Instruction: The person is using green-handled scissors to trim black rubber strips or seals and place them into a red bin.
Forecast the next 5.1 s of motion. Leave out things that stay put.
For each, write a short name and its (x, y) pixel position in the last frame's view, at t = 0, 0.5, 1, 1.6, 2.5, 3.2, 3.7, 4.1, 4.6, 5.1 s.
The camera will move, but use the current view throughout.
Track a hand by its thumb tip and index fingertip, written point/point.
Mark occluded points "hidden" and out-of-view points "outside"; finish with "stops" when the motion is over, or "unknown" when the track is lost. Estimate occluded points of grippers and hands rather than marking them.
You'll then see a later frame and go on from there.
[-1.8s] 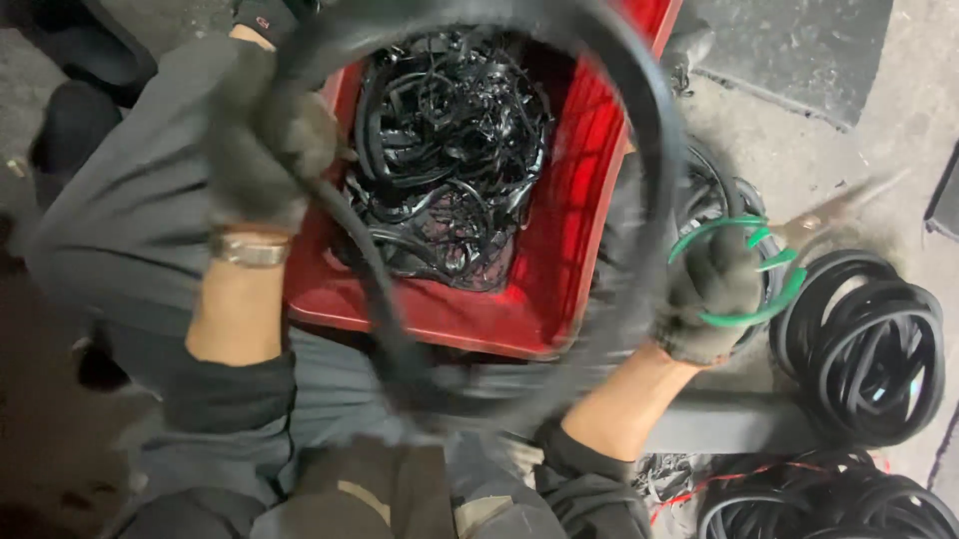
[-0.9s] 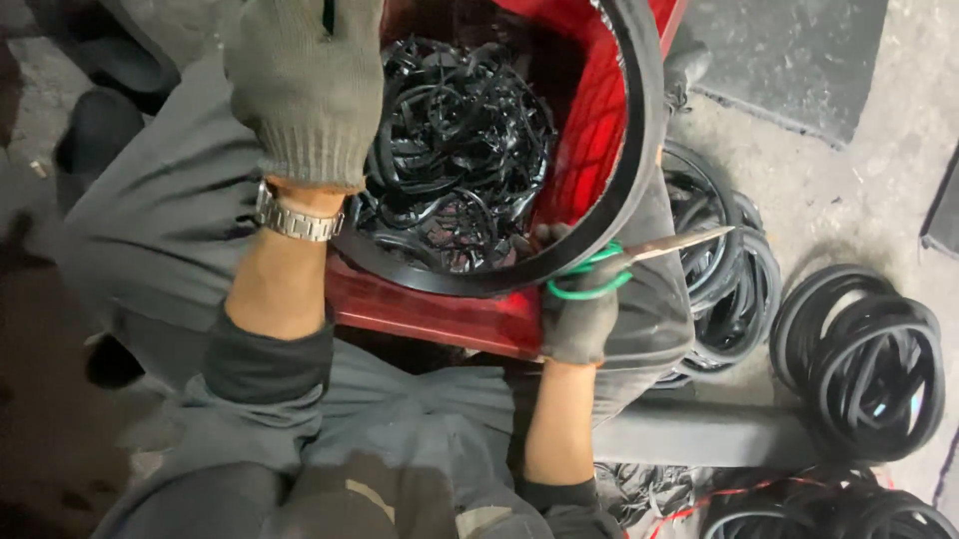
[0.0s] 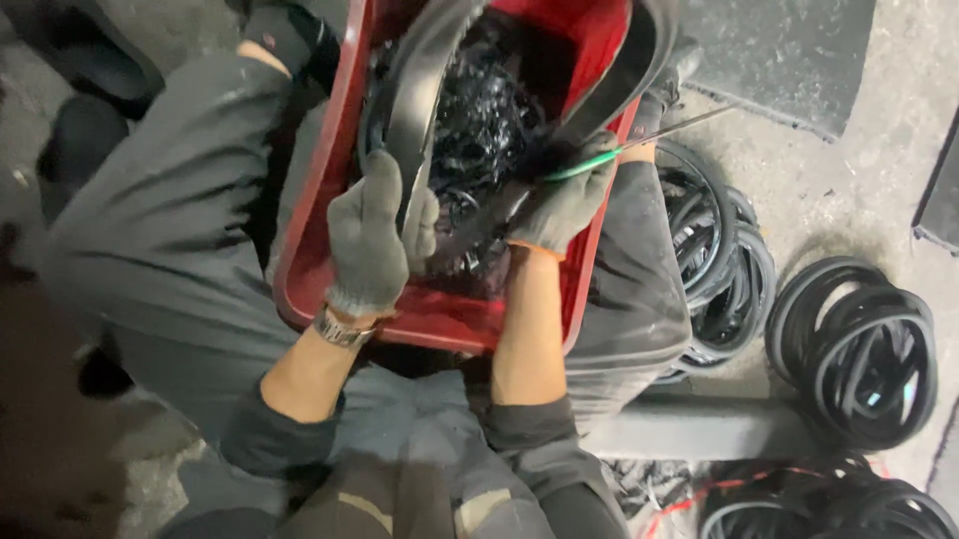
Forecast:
green-handled scissors: (617, 151) (650, 198) (619, 180) (696, 165) (540, 236) (508, 224) (510, 202) (510, 203) (500, 213) (514, 192)
black rubber ring seal: (517, 120) (465, 132) (545, 153) (432, 106) (486, 127) (506, 130) (512, 124) (502, 129) stops
left hand: (370, 152)/(420, 218) (306, 143)/(342, 214) (379, 108)/(424, 190) outside/(283, 23) (465, 63)/(508, 103) (490, 75)/(525, 109) (494, 93)/(526, 130) (485, 94)/(517, 127) (477, 90)/(514, 120) (485, 98)/(521, 124)
right hand: (604, 139)/(588, 130) (664, 177)/(623, 167) (632, 193)/(589, 197) (676, 160)/(662, 160) (521, 259)/(526, 245) (487, 245)/(520, 237) (491, 225)/(512, 226) (492, 227)/(516, 222) (480, 238)/(508, 238) (501, 210)/(520, 207)

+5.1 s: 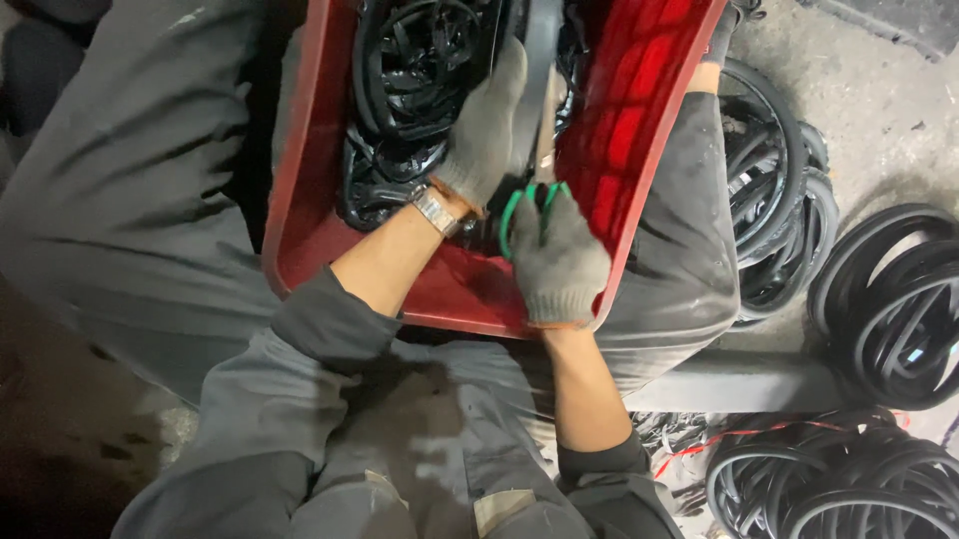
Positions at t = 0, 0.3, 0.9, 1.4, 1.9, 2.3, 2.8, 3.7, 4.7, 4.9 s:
green-handled scissors: (542, 172) (574, 188) (530, 242) (509, 212) (507, 210) (516, 196) (526, 183) (523, 230) (522, 186) (531, 170)
black rubber ring seal: (533, 90) (532, 107) (520, 103) (514, 88) (512, 87) (522, 84) (536, 75) (526, 105) (534, 79) (528, 81)
left hand: (512, 48)/(556, 80) (511, 60)/(562, 96) outside/(561, 30) (493, 24)/(548, 34) (488, 24)/(537, 25) (499, 38)/(545, 37) (516, 50)/(560, 74) (506, 56)/(552, 89) (511, 54)/(550, 101) (512, 56)/(548, 100)
right hand: (525, 196)/(548, 191) (556, 213)/(572, 215) (508, 275)/(534, 252) (484, 247)/(518, 239) (482, 239)/(516, 238) (486, 226)/(523, 233) (495, 209)/(523, 213) (498, 261)/(524, 252) (496, 217)/(522, 225) (506, 217)/(515, 205)

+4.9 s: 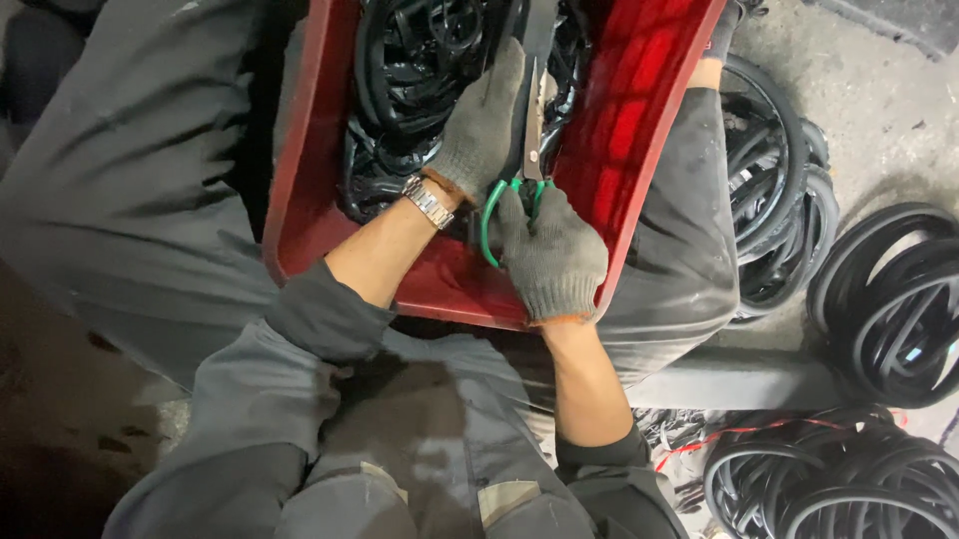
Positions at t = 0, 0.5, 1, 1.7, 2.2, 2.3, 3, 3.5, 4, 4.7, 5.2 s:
green-handled scissors: (530, 165) (584, 130) (552, 230) (514, 202) (504, 198) (505, 192) (510, 170) (529, 141) (554, 138) (517, 204) (517, 144)
black rubber ring seal: (527, 75) (519, 115) (524, 109) (524, 87) (514, 79) (516, 76) (523, 67) (518, 84) (528, 110) (504, 105) (507, 96)
left hand: (512, 49)/(547, 94) (506, 62)/(551, 113) (505, 13)/(565, 60) (504, 40)/(546, 90) (483, 21)/(533, 75) (485, 23)/(537, 80) (494, 31)/(537, 93) (499, 41)/(538, 102) (513, 69)/(534, 98) (486, 43)/(529, 79) (491, 40)/(528, 80)
right hand: (505, 211)/(515, 200) (578, 145)/(585, 168) (542, 257)/(545, 254) (492, 230)/(517, 230) (480, 231)/(505, 224) (479, 223)/(509, 221) (481, 202)/(511, 209) (512, 190)/(511, 173) (546, 158)/(558, 182) (500, 228)/(525, 240) (502, 197)/(504, 181)

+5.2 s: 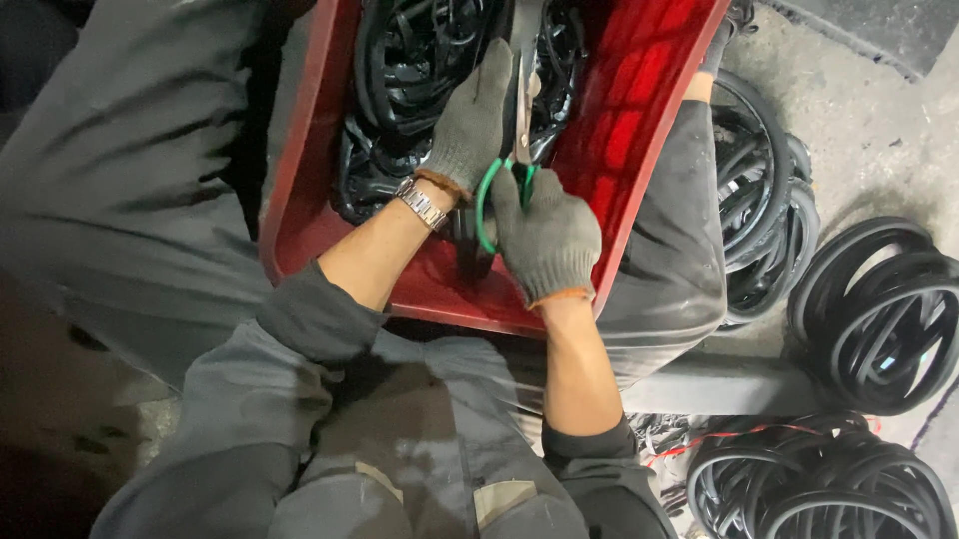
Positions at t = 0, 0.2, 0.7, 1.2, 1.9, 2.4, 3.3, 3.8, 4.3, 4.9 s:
green-handled scissors: (521, 150) (536, 121) (528, 197) (519, 197) (509, 164) (571, 146) (530, 162) (551, 120) (518, 199) (515, 187)
black rubber ring seal: (512, 102) (512, 110) (503, 124) (538, 87) (526, 63) (536, 107) (536, 72) (516, 109) (506, 99) (530, 83)
left hand: (500, 47)/(533, 87) (499, 54)/(503, 54) (497, 14)/(538, 37) (525, 44)/(556, 62) (505, 32)/(543, 59) (521, 64)/(553, 64) (514, 62)/(545, 82) (503, 62)/(519, 49) (496, 8)/(544, 46) (514, 47)/(552, 58)
right hand: (505, 202)/(507, 186) (519, 141)/(549, 173) (520, 218)/(528, 237) (491, 223)/(519, 221) (483, 189)/(511, 197) (559, 170)/(567, 175) (499, 198)/(518, 199) (544, 140)/(563, 162) (493, 230)/(521, 234) (485, 214)/(518, 222)

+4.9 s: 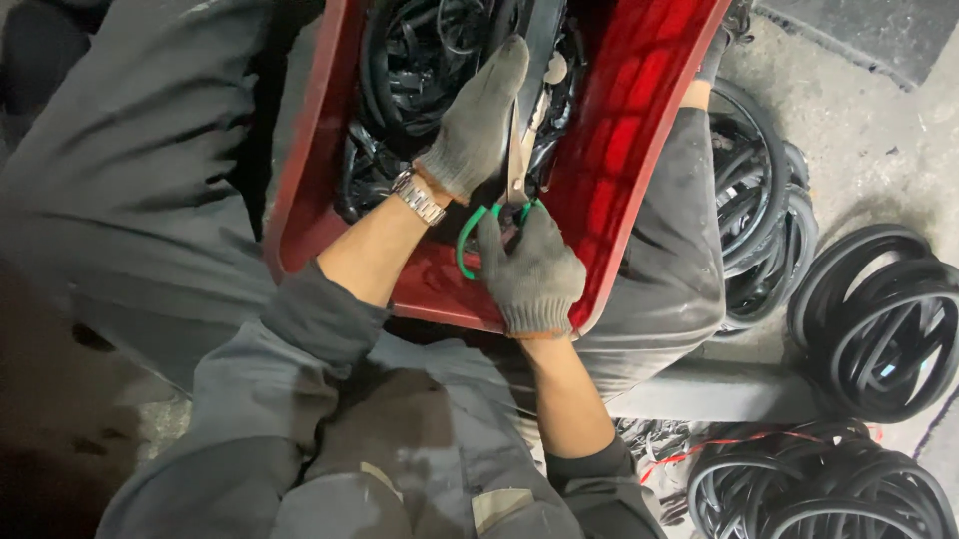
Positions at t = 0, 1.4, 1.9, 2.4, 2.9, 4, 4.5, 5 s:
green-handled scissors: (515, 189) (519, 206) (526, 182) (538, 149) (513, 178) (517, 180) (535, 152) (510, 213)
black rubber ring seal: (530, 87) (518, 94) (537, 89) (530, 100) (487, 117) (532, 79) (525, 92) (512, 104)
left hand: (515, 51)/(552, 62) (503, 41)/(545, 68) (520, 67)/(549, 82) (520, 68)/(550, 96) (482, 23)/(524, 54) (516, 54)/(546, 97) (513, 64)/(546, 100) (503, 40)/(532, 84)
right hand: (486, 215)/(518, 223) (497, 231)/(522, 236) (498, 211)/(531, 224) (523, 200)/(524, 181) (499, 208)/(521, 221) (492, 207)/(520, 210) (509, 188)/(523, 193) (486, 242)/(512, 241)

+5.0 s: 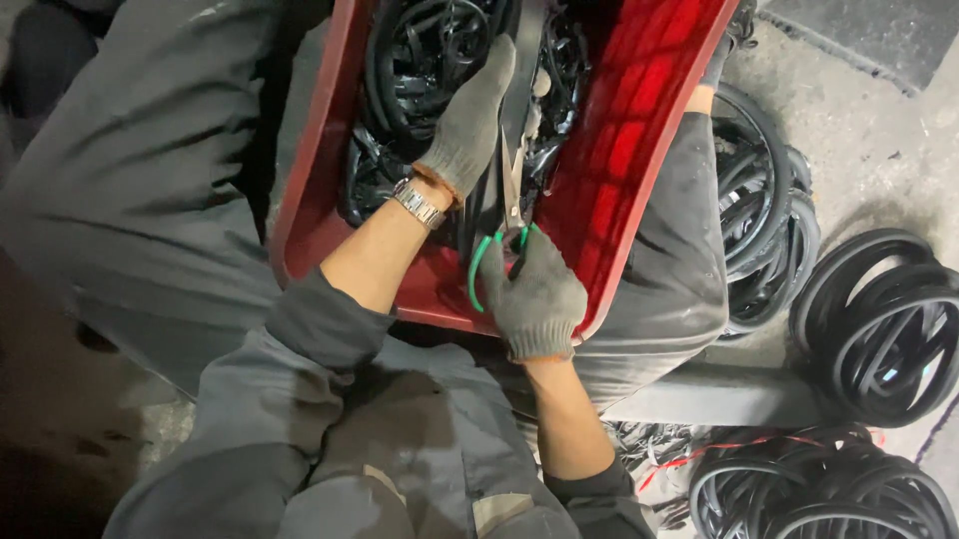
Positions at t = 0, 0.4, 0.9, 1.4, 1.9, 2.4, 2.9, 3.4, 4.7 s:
green-handled scissors: (512, 214) (513, 213) (521, 180) (579, 144) (561, 198) (515, 204) (513, 179) (521, 150) (508, 183)
black rubber ring seal: (515, 105) (519, 107) (523, 94) (526, 127) (527, 120) (526, 95) (526, 74) stops
left hand: (508, 41)/(536, 85) (506, 57)/(541, 104) (510, 62)/(538, 114) (518, 62)/(557, 118) (515, 46)/(555, 73) (517, 50)/(538, 83) (505, 58)/(532, 76) (504, 58)/(529, 55) (502, 52)/(533, 61)
right hand: (489, 243)/(515, 242) (493, 241)/(514, 245) (490, 235)/(504, 217) (573, 160)/(578, 184) (553, 219)/(550, 226) (493, 231)/(516, 229) (486, 206)/(513, 216) (495, 176)/(522, 197) (482, 209)/(515, 222)

